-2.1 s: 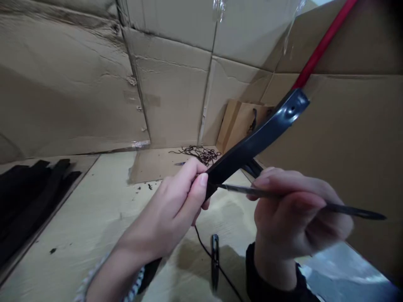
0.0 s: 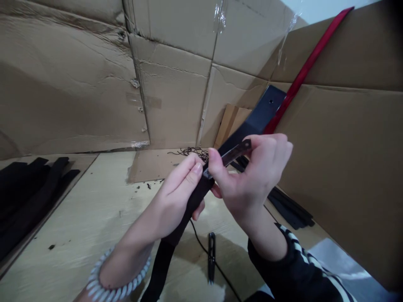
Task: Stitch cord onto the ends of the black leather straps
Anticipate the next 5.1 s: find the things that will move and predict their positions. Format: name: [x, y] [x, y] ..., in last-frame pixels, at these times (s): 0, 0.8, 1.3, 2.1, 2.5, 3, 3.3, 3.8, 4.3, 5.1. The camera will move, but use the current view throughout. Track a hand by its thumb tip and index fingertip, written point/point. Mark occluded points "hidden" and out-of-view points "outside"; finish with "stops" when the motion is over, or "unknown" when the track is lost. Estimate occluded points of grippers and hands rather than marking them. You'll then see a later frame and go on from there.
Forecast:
black strap with cord-wrapped middle: [197, 195] [194, 197] [194, 194] [197, 193] [197, 193] [195, 195] [192, 193] [189, 189] stops
flat metal scalpel: [225, 159] [223, 159] [266, 140] [262, 155] [249, 149] [237, 138] [228, 137] [233, 138] [240, 138] [223, 145]
left hand: [206, 164]/[204, 180] [203, 163]/[202, 180] [199, 160]/[200, 182] [203, 163]/[205, 184] [203, 163]/[205, 184] [200, 164]/[204, 184] [196, 162]/[201, 179] [193, 158]/[195, 176] [191, 157]/[195, 177] [195, 157]/[197, 177]
right hand: [212, 145]/[236, 149] [209, 148]/[233, 150] [277, 115]/[286, 132] [263, 127]/[277, 141] [235, 131]/[259, 135] [214, 136]/[239, 122] [208, 128]/[239, 123] [222, 123]/[241, 130] [238, 112]/[247, 128] [216, 126]/[236, 137]

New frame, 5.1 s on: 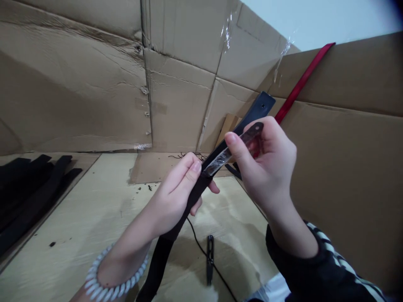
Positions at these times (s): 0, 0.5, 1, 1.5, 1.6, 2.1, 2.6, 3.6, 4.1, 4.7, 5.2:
flat metal scalpel: [230, 151] [253, 147] [247, 148] [232, 149] [232, 146] [228, 147] [223, 154] [252, 138] [247, 146] [240, 156] [253, 141]
left hand: [204, 160]/[204, 178] [203, 162]/[204, 180] [204, 162]/[204, 181] [206, 164]/[205, 180] [204, 163]/[204, 179] [202, 162]/[203, 178] [202, 160]/[205, 174] [199, 156]/[200, 174] [204, 159]/[200, 180] [199, 159]/[203, 177] [197, 156]/[200, 174]
right hand: [226, 135]/[240, 145] [253, 126]/[263, 143] [249, 126]/[256, 144] [229, 130]/[242, 141] [225, 128]/[242, 131] [223, 130]/[244, 124] [216, 137]/[234, 134] [252, 121]/[264, 130] unknown

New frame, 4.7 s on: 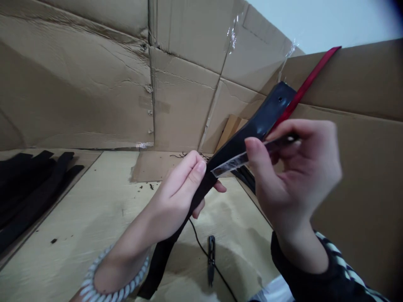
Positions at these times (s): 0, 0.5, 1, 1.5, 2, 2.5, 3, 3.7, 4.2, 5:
black strap with cord-wrapped middle: [203, 188] [201, 183] [201, 183] [197, 182] [196, 178] [198, 184] [208, 196] [199, 197] [194, 190] [73, 160]
flat metal scalpel: [249, 157] [263, 142] [245, 151] [234, 149] [297, 179] [284, 217] [300, 160] [231, 167] [272, 180] [238, 225]
left hand: [206, 160]/[209, 177] [204, 156]/[205, 174] [202, 156]/[204, 174] [200, 154]/[203, 173] [220, 171]/[215, 170] [188, 146]/[219, 170] [201, 159]/[234, 181] [202, 161]/[215, 194] [205, 158]/[217, 171] [80, 120]/[112, 121]
right hand: [246, 139]/[268, 143] [263, 122]/[274, 131] [253, 127]/[259, 136] [238, 127]/[251, 134] [303, 162]/[313, 165] [286, 206]/[291, 209] [317, 140]/[326, 148] [216, 159]/[230, 158] [273, 162]/[283, 163] [240, 221]/[247, 226]

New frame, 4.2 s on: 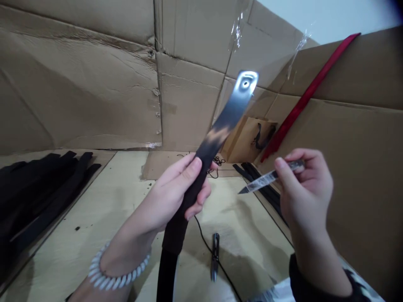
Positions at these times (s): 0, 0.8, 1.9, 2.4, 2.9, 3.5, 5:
black strap with cord-wrapped middle: [194, 185] [92, 157] hidden hidden hidden hidden hidden
flat metal scalpel: [271, 177] [245, 226] [249, 222] stops
plain black leather strap: hidden hidden [277, 199] [274, 196] [228, 195] [186, 237] [184, 238]
metal thread snips: [215, 255] [215, 255] [215, 255] [215, 255] [215, 255] [218, 259] [224, 222]
long dark cord: [214, 256] [214, 256] [214, 256] [214, 256] [214, 256] [214, 256] [213, 244]
left hand: [205, 155]/[216, 168] [97, 122]/[123, 123] unknown
right hand: [275, 159]/[287, 161] [246, 220]/[254, 225] [285, 212]/[291, 211] [281, 206]/[285, 206] [243, 235]/[237, 239] [218, 250]/[209, 244] [194, 196]/[192, 199]

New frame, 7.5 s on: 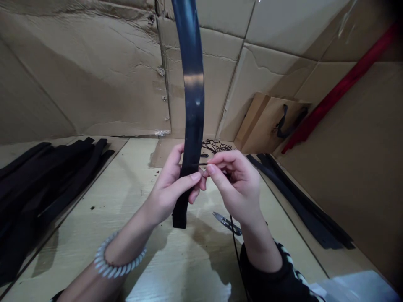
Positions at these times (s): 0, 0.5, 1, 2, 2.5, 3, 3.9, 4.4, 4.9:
plain black leather strap: [195, 126] [196, 131] [186, 139] [159, 141] [172, 148] [180, 159] [171, 164] [172, 168] [165, 140]
long dark cord: [235, 243] [235, 243] [235, 244] [174, 168] [230, 244] [230, 237] [224, 217] [221, 227] [203, 236]
left hand: [203, 171]/[200, 150] [196, 160]/[197, 162] [199, 162]/[202, 155] [180, 147]/[170, 144] [194, 161]/[187, 154] [200, 176]/[192, 167] [182, 169]/[178, 157] [175, 166]/[173, 150] [182, 142]/[173, 141]
right hand: [207, 167]/[210, 167] [201, 168]/[201, 165] [203, 168]/[198, 165] [174, 179]/[168, 177] [202, 157]/[194, 154] [199, 170]/[203, 170] [188, 175]/[188, 174] [192, 170]/[184, 170] [174, 159]/[172, 158]

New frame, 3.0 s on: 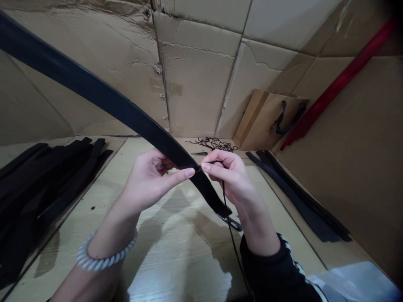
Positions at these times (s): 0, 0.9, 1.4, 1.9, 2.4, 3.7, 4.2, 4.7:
plain black leather strap: [179, 157] [170, 162] [172, 166] [164, 139] [167, 139] hidden [170, 134] [170, 135]
long dark cord: [231, 233] [224, 214] [221, 224] [203, 232] [221, 238] hidden [206, 220] [222, 246]
left hand: [200, 174]/[192, 164] [182, 167]/[177, 155] [175, 164]/[172, 148] [180, 140]/[172, 139] [182, 152]/[176, 149] unknown
right hand: [199, 167]/[203, 168] [188, 173]/[188, 172] [191, 168]/[183, 168] [173, 157]/[171, 156] [180, 159]/[183, 164] unknown

